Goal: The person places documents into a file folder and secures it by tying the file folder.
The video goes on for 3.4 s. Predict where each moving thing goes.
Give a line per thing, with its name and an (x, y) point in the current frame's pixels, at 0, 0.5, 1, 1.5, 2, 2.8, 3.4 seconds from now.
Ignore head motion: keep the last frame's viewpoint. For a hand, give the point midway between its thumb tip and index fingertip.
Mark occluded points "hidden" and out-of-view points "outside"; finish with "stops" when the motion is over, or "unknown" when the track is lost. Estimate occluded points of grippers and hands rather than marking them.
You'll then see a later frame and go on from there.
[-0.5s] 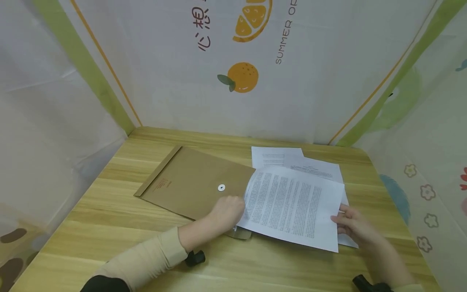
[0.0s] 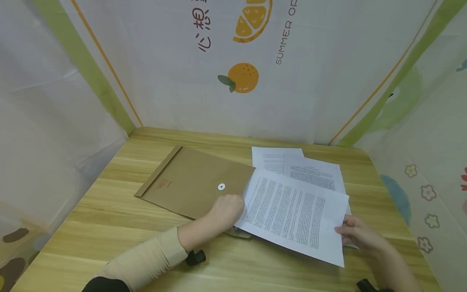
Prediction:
white printed document: (289, 210) (287, 213) (286, 209) (270, 206) (260, 202) (252, 197) (239, 221)

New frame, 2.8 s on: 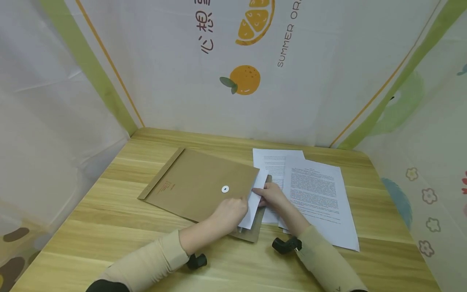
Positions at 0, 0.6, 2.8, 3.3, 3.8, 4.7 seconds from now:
white printed document: (252, 199) (240, 222) hidden hidden hidden hidden
white printed document with title: (316, 199) (316, 199) (316, 199) (315, 202) (320, 191) (333, 175)
left hand: (238, 203) (238, 202) (282, 191) (284, 195) (286, 189) (290, 175)

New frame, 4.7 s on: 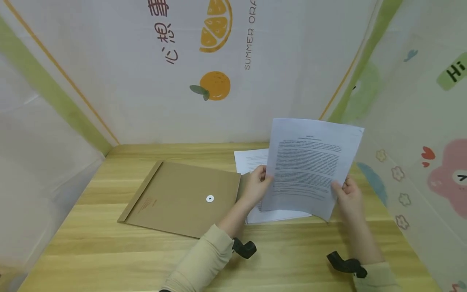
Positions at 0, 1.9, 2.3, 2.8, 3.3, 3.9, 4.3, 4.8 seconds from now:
white printed document with title: (308, 169) (295, 146) (295, 154) (296, 169) (298, 194) (293, 212) (289, 212) (283, 219)
left hand: (269, 174) (276, 172) (271, 176) (248, 171) (235, 191) (225, 218) (224, 216) (223, 212)
right hand: (329, 177) (317, 194) (321, 194) unknown

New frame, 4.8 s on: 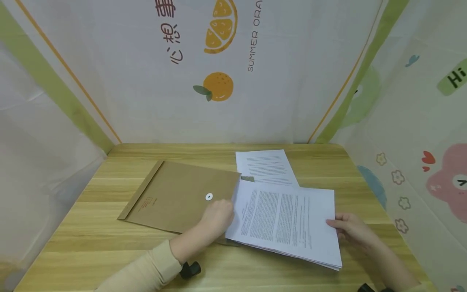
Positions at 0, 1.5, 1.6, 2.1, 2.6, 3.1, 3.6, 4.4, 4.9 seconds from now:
white printed document with title: (283, 220) (245, 206) (244, 206) (238, 206) (235, 201) (236, 200) hidden hidden hidden
left hand: (224, 212) (223, 211) (224, 211) (223, 211) (224, 213) (227, 215) (227, 218) (230, 187) (230, 154)
right hand: (320, 223) (252, 202) (250, 202) (236, 203) (227, 206) (228, 206) (235, 203) (267, 182) (291, 164)

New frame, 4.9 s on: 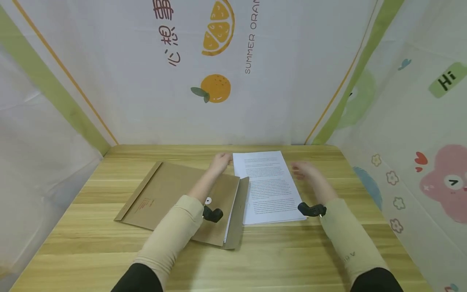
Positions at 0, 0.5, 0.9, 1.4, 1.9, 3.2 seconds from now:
white printed document: (269, 186) (269, 186) (268, 186) (275, 177) (286, 164) (270, 166)
left hand: (227, 155) (224, 154) (233, 158) (241, 155) (254, 142) (237, 155)
right hand: (288, 165) (290, 163) (283, 168) (295, 157) (314, 143) unknown

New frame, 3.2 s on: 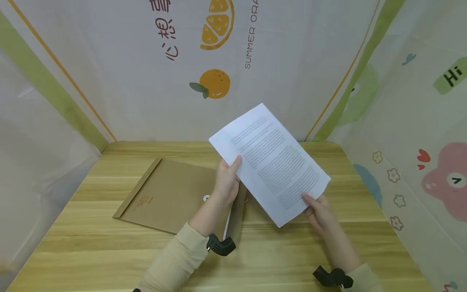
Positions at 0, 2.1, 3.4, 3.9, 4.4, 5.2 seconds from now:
white printed document: (270, 164) hidden hidden (277, 219) (264, 216) (244, 211)
left hand: (237, 152) (225, 215) (222, 209) (223, 205) stops

